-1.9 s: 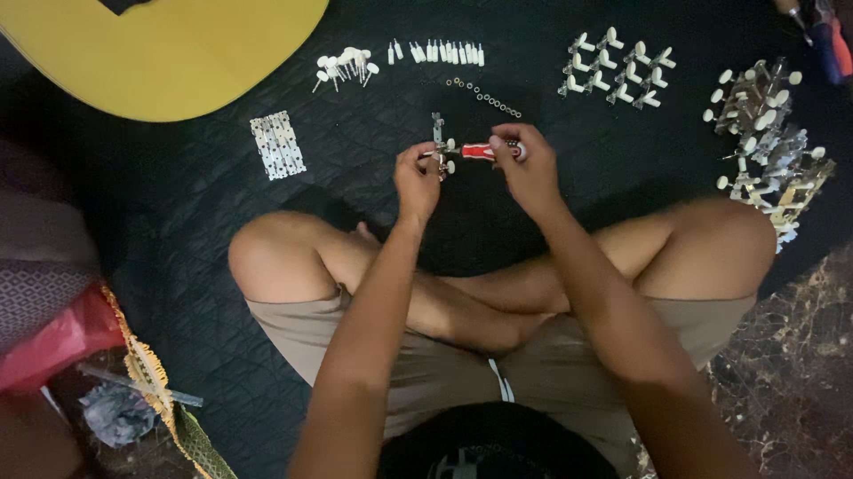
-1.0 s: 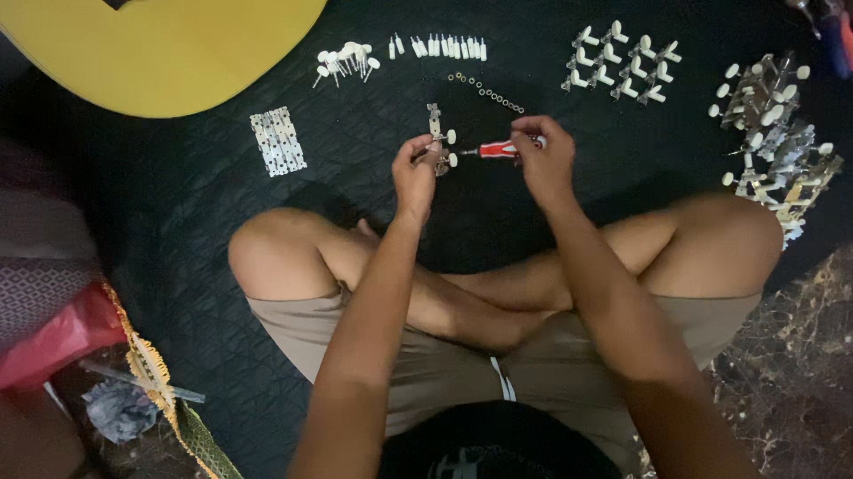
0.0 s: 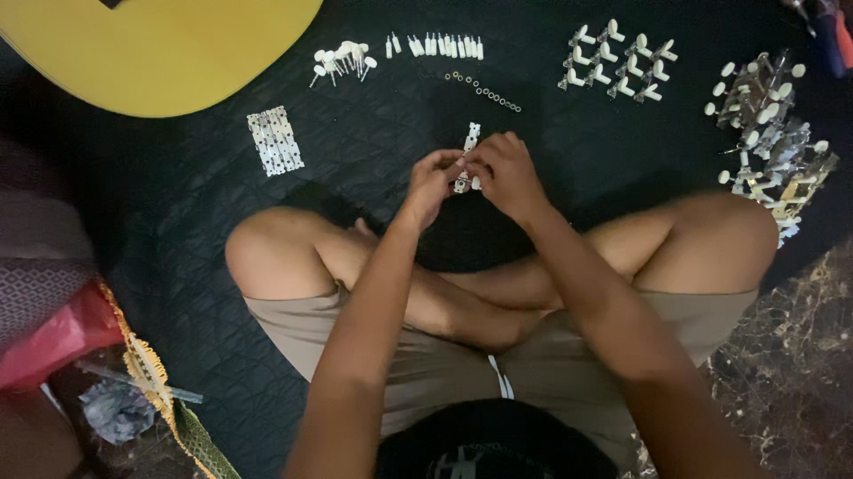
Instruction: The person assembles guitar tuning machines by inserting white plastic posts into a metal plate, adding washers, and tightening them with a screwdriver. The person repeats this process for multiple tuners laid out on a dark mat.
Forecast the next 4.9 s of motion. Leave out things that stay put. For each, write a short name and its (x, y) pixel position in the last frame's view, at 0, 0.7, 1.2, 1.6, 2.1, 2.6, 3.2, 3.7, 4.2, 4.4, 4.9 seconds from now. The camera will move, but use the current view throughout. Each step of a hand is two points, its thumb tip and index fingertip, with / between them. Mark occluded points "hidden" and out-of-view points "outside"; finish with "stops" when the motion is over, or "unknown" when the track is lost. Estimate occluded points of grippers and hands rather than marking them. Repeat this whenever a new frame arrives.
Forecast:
metal tuner plate: (468, 157) (470, 158) (470, 157) (470, 158) (471, 159) (472, 160) (474, 158) (466, 155) (453, 151) (447, 147) (445, 144)
white-knobbed tuning key: hidden hidden hidden hidden hidden hidden hidden (480, 159) (466, 148) (459, 144) (457, 138)
left hand: (464, 159)/(461, 151) (466, 161)/(467, 154) (466, 160)/(466, 152) (469, 165)/(469, 152) (469, 165)/(469, 153) (470, 166)/(470, 154) (471, 164)/(473, 153) (467, 156)/(464, 148) (454, 153)/(455, 142) (449, 151)/(450, 139) (449, 142)/(447, 136)
right hand: (470, 163)/(468, 161) (481, 162)/(475, 162) (478, 158)/(478, 156) (476, 161)/(475, 157) (476, 159)/(477, 158) (471, 158)/(477, 157) (471, 153)/(479, 154) (470, 129)/(478, 130) (417, 75)/(428, 76) (409, 68)/(418, 72) (421, 63)/(427, 69)

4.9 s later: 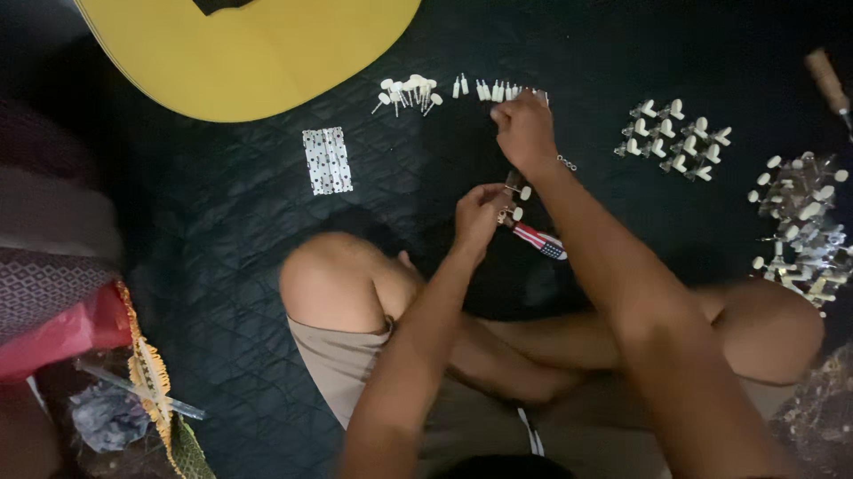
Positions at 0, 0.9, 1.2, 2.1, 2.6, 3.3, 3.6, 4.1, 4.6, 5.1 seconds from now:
white-knobbed tuning key: (524, 193) (534, 203) (536, 206) hidden hidden hidden (534, 209) stops
left hand: (516, 197)/(512, 189) (513, 202)/(510, 193) (511, 202)/(510, 193) (512, 212)/(517, 196) (511, 213)/(515, 198) (515, 211)/(516, 197) stops
right hand: (493, 111)/(496, 117) (530, 205)/(533, 190) (530, 211)/(532, 199) (529, 216)/(517, 207) (527, 220)/(521, 211) (530, 210)/(524, 202) (544, 194)/(542, 190) (587, 183)/(588, 177) (592, 178)/(591, 173) (594, 181)/(590, 172)

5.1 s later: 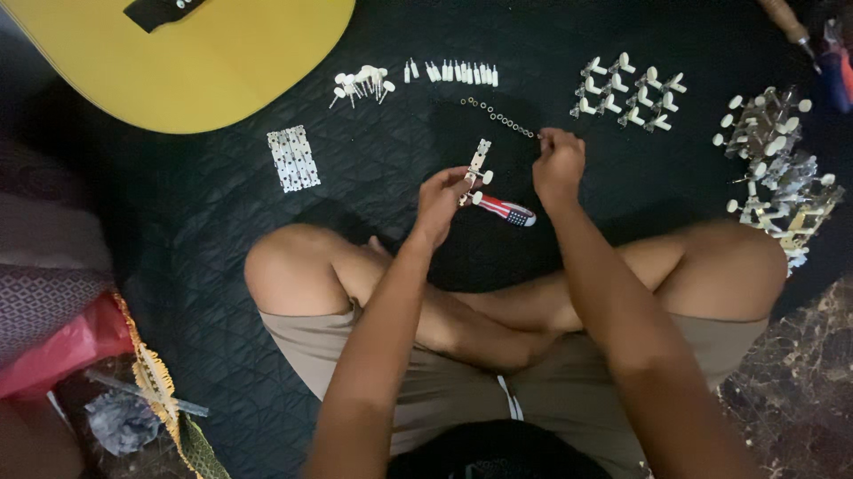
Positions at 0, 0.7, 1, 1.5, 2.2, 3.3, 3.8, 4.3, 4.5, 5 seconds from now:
metal tuner plate: (475, 172) (474, 170) (475, 169) (475, 166) (477, 164) (464, 164) (462, 163) (464, 158) stops
white-knobbed tuning key: (485, 177) (485, 174) (486, 174) (485, 171) (489, 170) (477, 165) (475, 162) (478, 159) stops
white plastic post: hidden hidden hidden hidden hidden (511, 134) (524, 98) (510, 76) (499, 75) (500, 79)
left hand: (473, 181)/(471, 169) (472, 180)/(472, 168) (471, 178)/(472, 167) (474, 176)/(473, 163) (475, 175)/(474, 161) (463, 168)/(466, 166) stops
right hand: (546, 143)/(541, 135) (545, 146)/(540, 137) (536, 147)/(530, 136) (490, 177)/(484, 169) (489, 180)/(482, 167) (504, 143)/(510, 139) (522, 105)/(524, 104) (509, 83)/(510, 84) (497, 80)/(502, 82) (511, 71)/(511, 64)

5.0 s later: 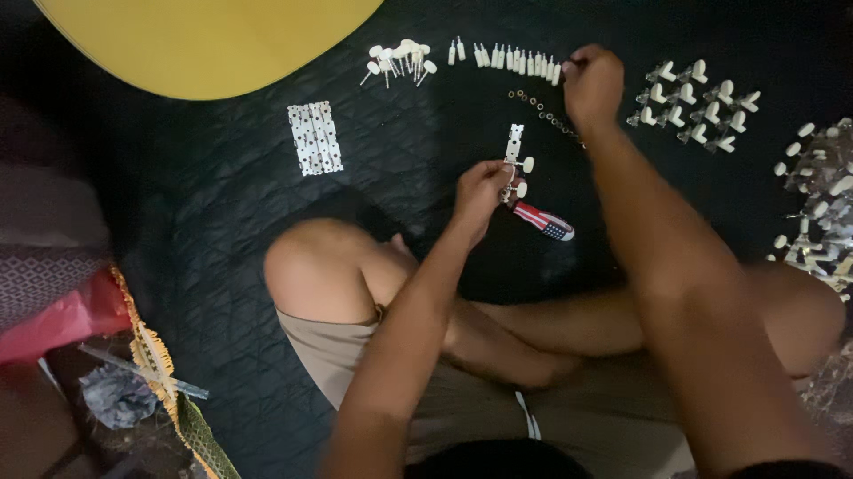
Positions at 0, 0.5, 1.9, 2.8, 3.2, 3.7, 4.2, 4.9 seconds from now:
metal tuner plate: (512, 161) (509, 159) (493, 165) (491, 173) (484, 176) (500, 182) (516, 199) (521, 192)
white-knobbed tuning key: (526, 164) (524, 162) (508, 162) (508, 173) (501, 175) (516, 181) (532, 205) (535, 206)
left hand: (507, 169)/(514, 164) (507, 166)/(511, 164) (498, 168)/(497, 167) (491, 178)/(487, 174) (483, 184)/(480, 179) (497, 193)/(493, 184) (514, 204)/(514, 196) (519, 195)/(515, 189)
right hand: (570, 66)/(572, 57) (571, 66)/(569, 63) (532, 179)/(533, 170) (528, 232)/(535, 201) (534, 223)/(535, 204) (536, 208)/(542, 189) (532, 207)/(528, 192) (535, 208)/(530, 195)

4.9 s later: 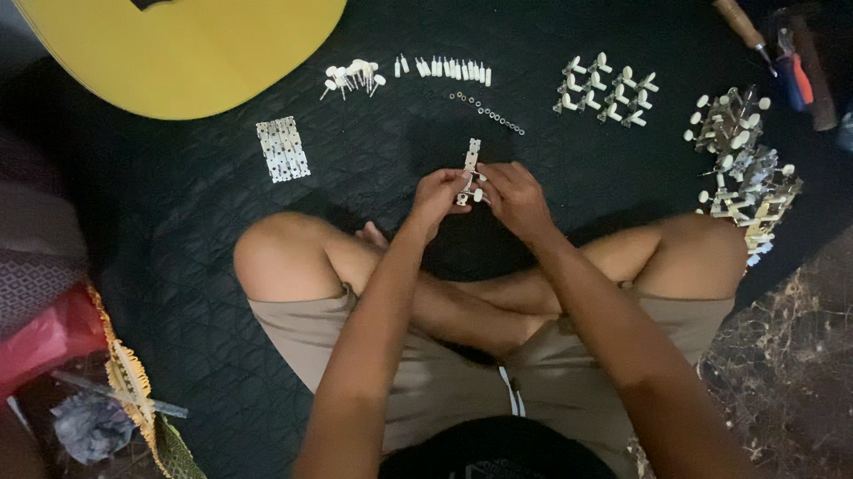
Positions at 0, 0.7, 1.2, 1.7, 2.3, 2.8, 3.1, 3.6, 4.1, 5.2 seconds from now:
metal tuner plate: (469, 170) (468, 173) (468, 173) (468, 172) (469, 171) (468, 172) (470, 172) (469, 169) (463, 166) (450, 158)
white-knobbed tuning key: (481, 177) (480, 178) (479, 178) (479, 177) (480, 176) (481, 176) (483, 176) (483, 174) (494, 173) (440, 107)
left hand: (469, 174)/(466, 173) (469, 170)/(464, 175) (471, 172)/(468, 175) (470, 172)/(467, 174) (470, 170)/(465, 173) (471, 171)/(466, 175) (472, 171)/(468, 174) (472, 172)/(466, 172) (468, 168)/(461, 169) (452, 159)/(450, 162)
right hand: (482, 180)/(475, 167) (480, 183)/(476, 172) (480, 182)/(473, 171) (478, 181)/(473, 169) (476, 179)/(474, 170) (481, 178)/(476, 168) (482, 177)/(476, 168) (486, 174)/(481, 171) (489, 174)/(488, 171) (437, 108)/(438, 103)

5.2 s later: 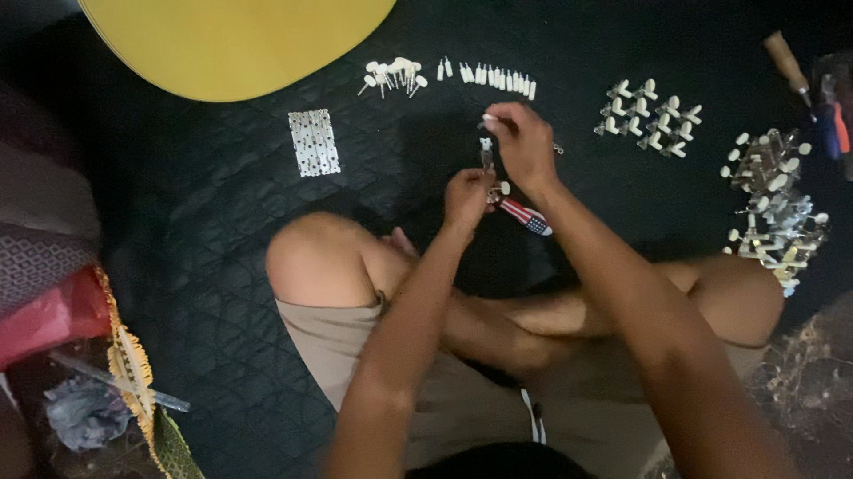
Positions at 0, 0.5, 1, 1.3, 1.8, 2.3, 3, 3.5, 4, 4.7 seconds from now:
metal tuner plate: (488, 170) (489, 168) (490, 166) (490, 165) (490, 160) (478, 157) (472, 161) (467, 159) (463, 161) (459, 164)
flag-pattern screwdriver: (522, 214) (522, 214) (522, 214) (522, 214) (522, 214) (514, 207) (518, 209) (521, 200) (538, 192) (541, 192)
white-knobbed tuning key: (488, 118) (418, 82) (426, 70) (431, 63) stops
left hand: (492, 172)/(487, 174) (493, 167)/(492, 173) (485, 166)/(490, 172) (491, 166)/(495, 167) (493, 167)/(491, 163) (479, 164)/(478, 161) (474, 166)/(473, 166) (467, 166)/(467, 164) (476, 174)/(463, 165) (478, 188)/(461, 168)
right hand: (488, 120)/(490, 115) (418, 85)/(414, 83) (398, 67)/(388, 49) (440, 59)/(428, 41) (535, 158)/(529, 143) (495, 216)/(502, 189) (518, 221)/(521, 200) (516, 207)/(526, 191) (536, 195)/(553, 178) (547, 189)/(563, 180)

